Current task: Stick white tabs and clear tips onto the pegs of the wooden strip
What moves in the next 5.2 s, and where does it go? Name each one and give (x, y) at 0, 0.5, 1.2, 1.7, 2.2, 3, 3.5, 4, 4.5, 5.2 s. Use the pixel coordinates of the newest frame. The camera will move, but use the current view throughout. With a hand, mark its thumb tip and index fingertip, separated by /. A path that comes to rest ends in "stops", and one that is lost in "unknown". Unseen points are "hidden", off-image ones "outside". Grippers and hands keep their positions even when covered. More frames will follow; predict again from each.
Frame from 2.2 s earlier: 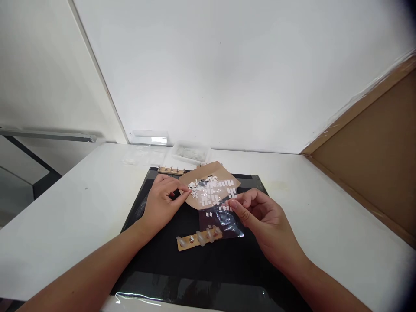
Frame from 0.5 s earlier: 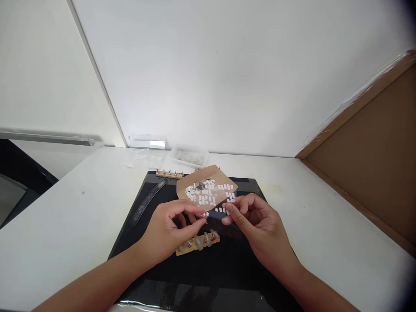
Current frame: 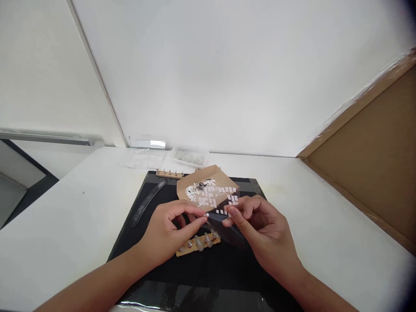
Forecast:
clear sheet of white adhesive tabs: (220, 208) (222, 212) (219, 207) (218, 207) (219, 206) (236, 200) (252, 194) (254, 200) stops
small white adhesive tab: (206, 215) (206, 215) (205, 217) (206, 217) (206, 218) (201, 212) (208, 221) (210, 227) (210, 226) (205, 231)
left hand: (205, 218)/(206, 215) (203, 219)/(208, 215) (204, 222)/(208, 216) (203, 220)/(208, 217) (201, 221)/(206, 218) (198, 214)/(202, 212) (207, 225)/(207, 222) (211, 230)/(211, 228) (210, 228)/(209, 225) (192, 217)/(199, 215)
right hand: (230, 210)/(246, 219) (231, 214)/(247, 224) (229, 210)/(246, 220) (229, 209)/(245, 219) (228, 208)/(245, 218) (245, 191)/(252, 192) (246, 193)/(241, 185) (219, 231)/(214, 228) (218, 225)/(215, 226) (213, 228)/(210, 233)

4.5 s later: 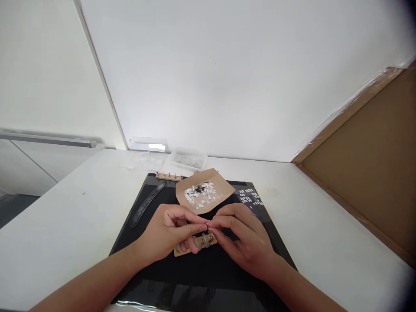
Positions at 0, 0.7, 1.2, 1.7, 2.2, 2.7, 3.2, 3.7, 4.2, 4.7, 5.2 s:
left hand: (207, 227)/(207, 225) (190, 217)/(197, 216) (191, 219)/(191, 220) (191, 216)/(189, 218) (191, 214)/(189, 216) (192, 216)/(190, 218) (192, 217)/(189, 218) (193, 217)/(190, 218) (191, 219)/(191, 217) (192, 231)/(188, 225) (193, 251)/(190, 247)
right hand: (215, 225)/(213, 225) (210, 228)/(208, 232) (194, 241)/(194, 246) (193, 241)/(193, 247) (193, 240)/(192, 246) (193, 239)/(191, 246) (191, 243)/(191, 248) (191, 245)/(191, 246) (191, 240)/(191, 245) (199, 233)/(200, 238) (215, 219)/(215, 225)

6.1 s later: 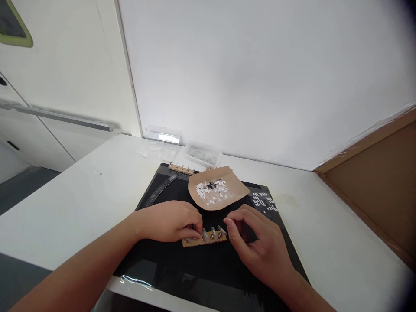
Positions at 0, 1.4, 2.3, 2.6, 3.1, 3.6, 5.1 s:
small metal peg: (196, 237) (197, 236) (220, 228) (221, 228) (222, 233) (220, 240) (224, 238)
left hand: (199, 237)/(200, 239) (196, 234)/(197, 237) (217, 225)/(220, 225) (217, 230)/(223, 226) (218, 230)/(222, 231) (216, 242)/(220, 240) (216, 235)/(225, 235)
right hand: (228, 220)/(228, 226) (217, 232)/(213, 229) (219, 232)/(219, 241) (222, 233)/(223, 241) (222, 236)/(222, 244) (224, 243)/(222, 251) (224, 234)/(241, 257)

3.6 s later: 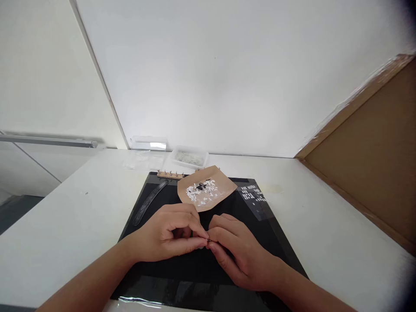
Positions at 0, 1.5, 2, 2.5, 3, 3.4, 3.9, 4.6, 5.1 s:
small white adhesive tab: hidden (211, 239) (211, 239) (210, 238) (209, 237) (208, 236) (208, 237) (210, 247) (209, 250)
small metal peg: (208, 242) (211, 239) (212, 239) (210, 239) (209, 237) (209, 237) (209, 238) (211, 247) (210, 250)
left hand: (203, 244)/(208, 241) (204, 237)/(211, 236) (204, 237)/(210, 237) (202, 234)/(207, 235) (203, 230)/(208, 233) (203, 229)/(207, 233) (202, 230)/(208, 235) (205, 253)/(212, 245) (204, 252)/(212, 249)
right hand: (212, 243)/(211, 252) (210, 235)/(230, 254) (211, 238)/(228, 257) (210, 235)/(227, 257) (207, 241)/(225, 259) (209, 237)/(223, 258) (209, 237)/(222, 258) (212, 242)/(224, 269) (212, 245)/(223, 273)

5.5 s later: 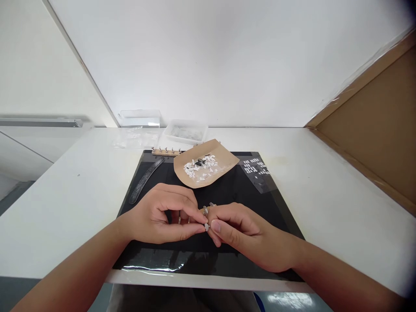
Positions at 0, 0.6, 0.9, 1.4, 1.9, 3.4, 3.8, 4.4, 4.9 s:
small white adhesive tab: (207, 227) (208, 227) (207, 225) (208, 221) (209, 219) (205, 220) (209, 209) hidden hidden
small metal peg: (207, 227) (208, 227) (208, 226) (208, 221) (209, 220) (205, 221) (211, 209) (206, 212) (202, 214)
left hand: (202, 229)/(209, 227) (200, 227)/(210, 227) (206, 235)/(209, 227) (203, 223)/(207, 222) (202, 218)/(203, 219) (177, 168)/(174, 171) (195, 207)/(201, 197) (203, 220)/(208, 212) (198, 218)/(205, 212)
right hand: (208, 226)/(220, 246) (209, 222)/(221, 246) (207, 224)/(220, 245) (209, 217)/(216, 242) (211, 217)/(206, 236) (208, 216)/(199, 231) (214, 201)/(206, 221) (209, 205)/(223, 226) (211, 203)/(198, 208)

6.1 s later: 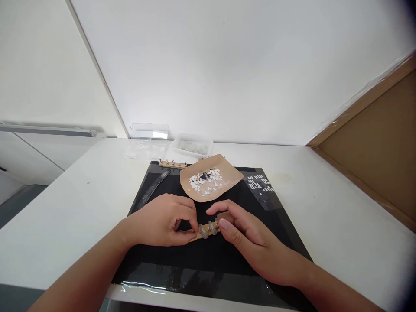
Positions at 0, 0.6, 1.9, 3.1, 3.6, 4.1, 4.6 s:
left hand: (194, 237)/(197, 238) (195, 235)/(198, 235) (192, 255)/(194, 231) (200, 243)/(188, 226) (169, 180)/(174, 181) (156, 175)/(159, 173) (151, 208)/(149, 205)
right hand: (218, 218)/(209, 215) (225, 213)/(210, 215) (223, 213)/(211, 216) (222, 216)/(212, 215) (229, 197)/(221, 200) (233, 185)/(233, 188) (234, 187)/(233, 194)

